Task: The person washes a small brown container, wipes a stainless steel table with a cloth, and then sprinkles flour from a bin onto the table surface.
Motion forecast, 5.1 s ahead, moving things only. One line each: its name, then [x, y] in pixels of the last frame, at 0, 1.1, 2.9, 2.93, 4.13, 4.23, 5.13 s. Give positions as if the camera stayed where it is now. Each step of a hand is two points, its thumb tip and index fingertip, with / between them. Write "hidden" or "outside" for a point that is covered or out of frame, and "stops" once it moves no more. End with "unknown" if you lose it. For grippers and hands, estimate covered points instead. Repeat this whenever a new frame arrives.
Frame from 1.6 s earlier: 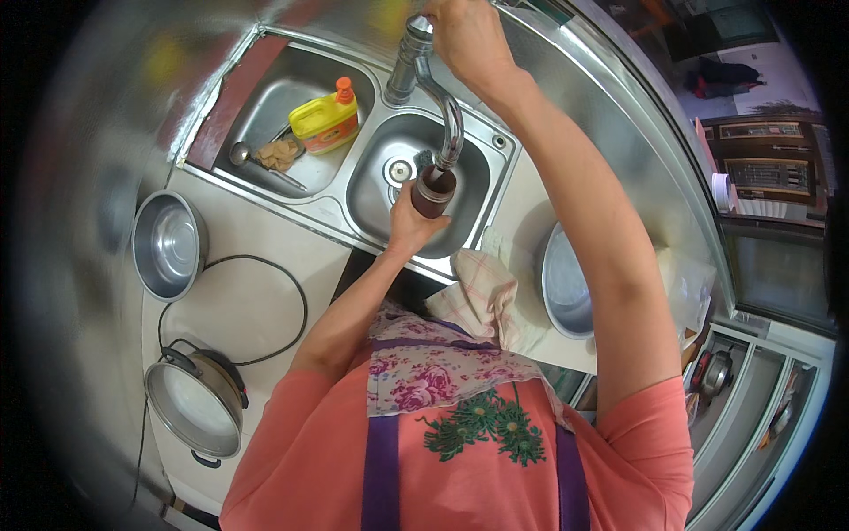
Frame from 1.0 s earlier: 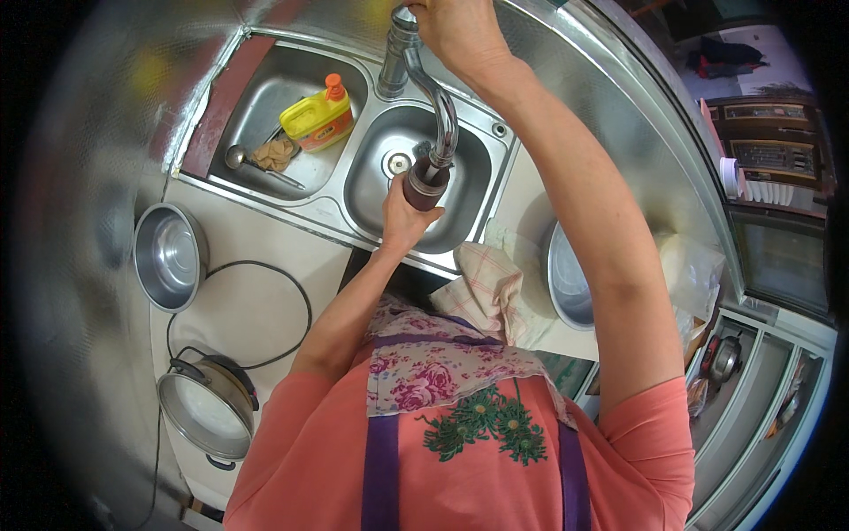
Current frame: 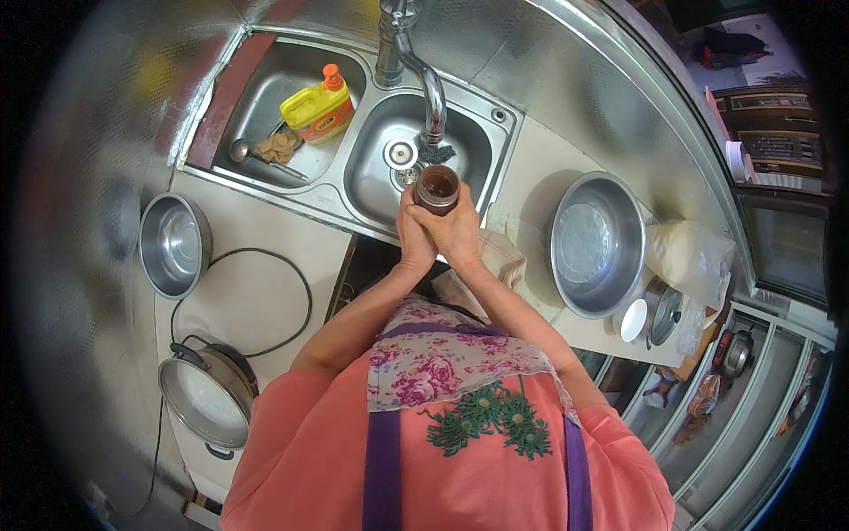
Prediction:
small brown thermos cup: [436, 192] [454, 188] [485, 205] [486, 204] [467, 289] [488, 322] [586, 459]
left hand: [444, 203]/[425, 185] [371, 271]/[358, 254] [396, 269]/[392, 255] [396, 269]/[392, 256] [462, 333]/[458, 304] [479, 347]/[474, 311] [575, 462]/[592, 449]
right hand: [414, 209]/[449, 178] [446, 181]/[464, 157] [460, 207]/[473, 177] [462, 207]/[474, 178] [455, 306]/[466, 259] [478, 352]/[492, 308] [583, 461]/[599, 457]

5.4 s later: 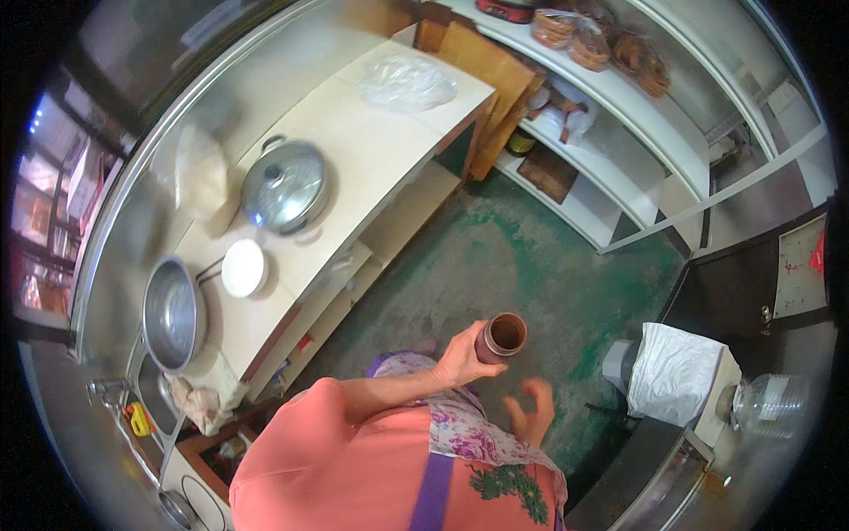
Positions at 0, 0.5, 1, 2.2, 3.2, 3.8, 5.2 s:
small brown thermos cup: [500, 339] [641, 299] [708, 266] [737, 177] [720, 115] [693, 71] outside
left hand: [505, 367]/[499, 325] [645, 323]/[640, 294] [710, 283]/[707, 264] [742, 185]/[735, 175] [725, 121]/[719, 115] [698, 75]/[691, 70] outside
right hand: [499, 407]/[524, 383] [617, 406]/[620, 398] [678, 330]/[675, 328] [727, 230]/[725, 231] [726, 140]/[722, 141] [702, 103]/[698, 102] [610, 4]/[609, 4]

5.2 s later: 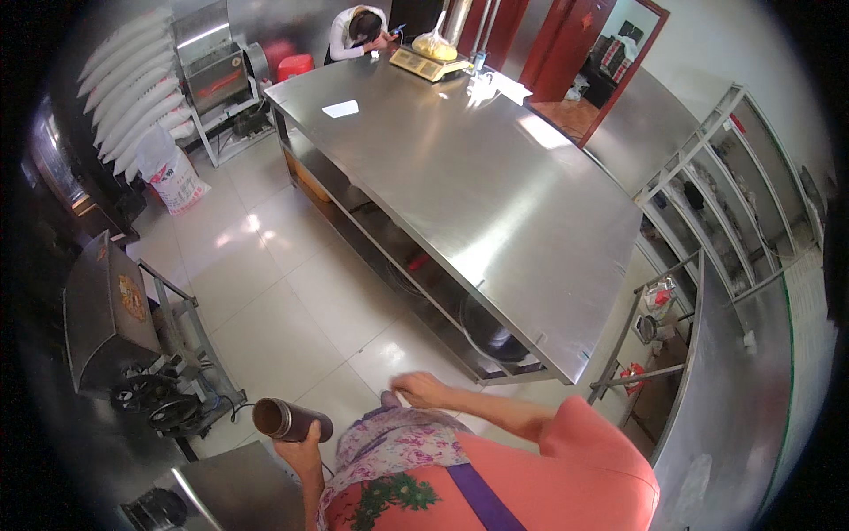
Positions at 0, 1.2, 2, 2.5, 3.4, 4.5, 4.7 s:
small brown thermos cup: [292, 422] [147, 185] [97, 184] [74, 201] [38, 258] hidden hidden
left hand: [313, 425]/[286, 415] [164, 186]/[154, 196] [108, 183]/[100, 191] [83, 198]/[77, 209] [44, 253]/[42, 264] unknown
right hand: [400, 392]/[395, 392] [219, 183]/[219, 188] [156, 192]/[159, 194] [115, 197]/[118, 198] [69, 248]/[72, 249] [38, 324]/[40, 327] unknown

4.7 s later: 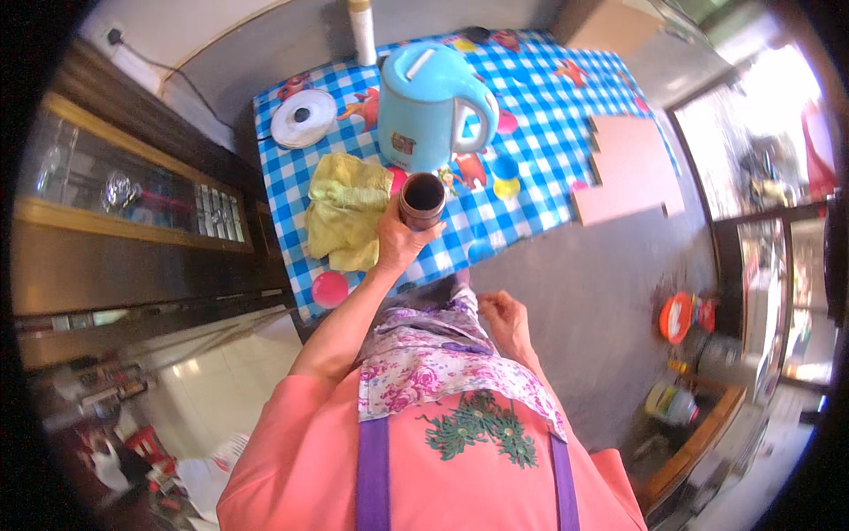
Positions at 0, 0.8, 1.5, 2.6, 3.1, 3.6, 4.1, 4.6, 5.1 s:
small brown thermos cup: [422, 203] [417, 191] [412, 166] [407, 153] stops
light blue electric kettle: [427, 109] [422, 109] [463, 91] [497, 118] [499, 119] [491, 118] [494, 117] [494, 111] [497, 111]
left hand: [440, 227]/[416, 193] [439, 204]/[401, 182] [436, 180]/[403, 163] [335, 254]/[307, 254] [323, 277]/[302, 279] [324, 283]/[309, 283] [323, 277]/[309, 276] stops
right hand: [484, 306]/[481, 301] [466, 124]/[472, 117] [515, 92]/[512, 84] [555, 109]/[553, 95] [556, 116]/[545, 94] [547, 118]/[545, 99] [551, 107]/[551, 93] [553, 99]/[551, 87] [555, 101]/[549, 84]

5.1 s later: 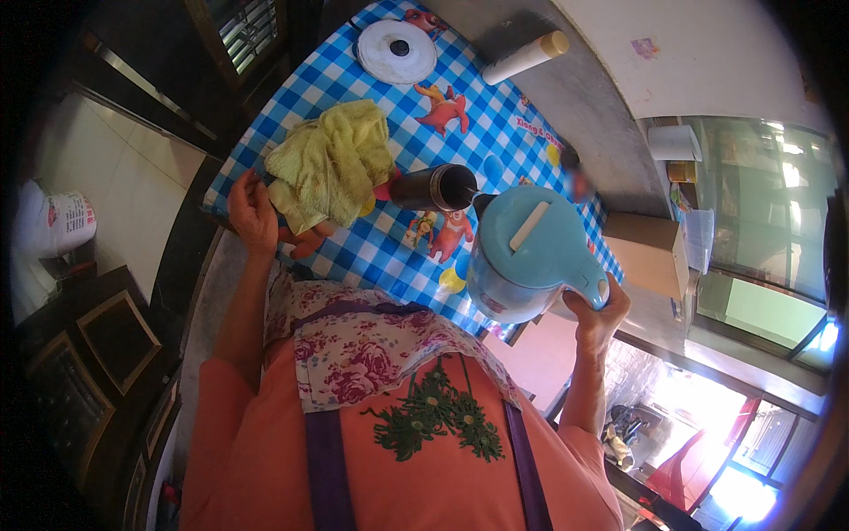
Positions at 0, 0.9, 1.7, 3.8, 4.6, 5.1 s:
light blue electric kettle: [529, 251] [528, 249] [527, 246] [518, 124] [518, 134] [518, 134]
yellow-green cloth: [330, 163] [330, 163] [330, 163] [330, 163] [338, 155] [316, 114]
left hand: [259, 184]/[253, 170] [260, 184]/[254, 170] [260, 184]/[254, 170] [249, 184]/[241, 175] [348, 181]/[348, 148] [332, 108]/[324, 83]
right hand: [570, 291]/[581, 277] [571, 289]/[582, 274] [573, 289]/[582, 271] [542, 165]/[550, 159] [477, 273]/[467, 266] [403, 305]/[396, 297]

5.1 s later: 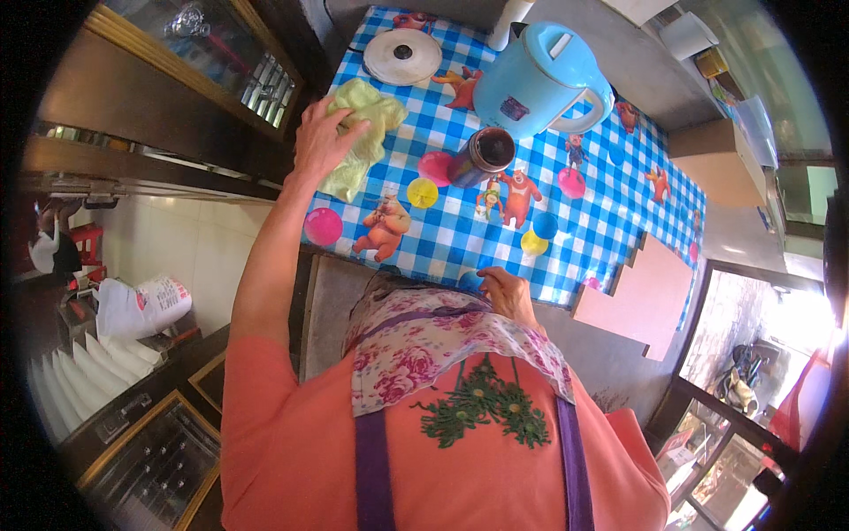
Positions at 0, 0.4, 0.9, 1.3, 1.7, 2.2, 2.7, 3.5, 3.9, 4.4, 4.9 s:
yellow-green cloth: [353, 135] [368, 152] [441, 301] [491, 376] [478, 400] [309, 442] [249, 421] [159, 328] [114, 322] [89, 278] [73, 242]
left hand: [364, 125]/[348, 108] [392, 144]/[389, 122] [447, 286]/[453, 270] [493, 339]/[497, 322] [470, 369]/[482, 354] [303, 416]/[319, 399] [240, 413]/[246, 395] [160, 329]/[161, 309] [116, 310]/[118, 295] [86, 279]/[93, 270] [73, 236]/[76, 236]
right hand: [491, 278]/[483, 273] [471, 296]/[467, 286] [467, 310]/[486, 277] [498, 379]/[530, 344] [505, 396]/[536, 374] [318, 458]/[287, 444] [259, 423]/[261, 416] [165, 331]/[151, 323] [114, 330]/[105, 323] [94, 280]/[98, 280] [73, 231]/[77, 240]

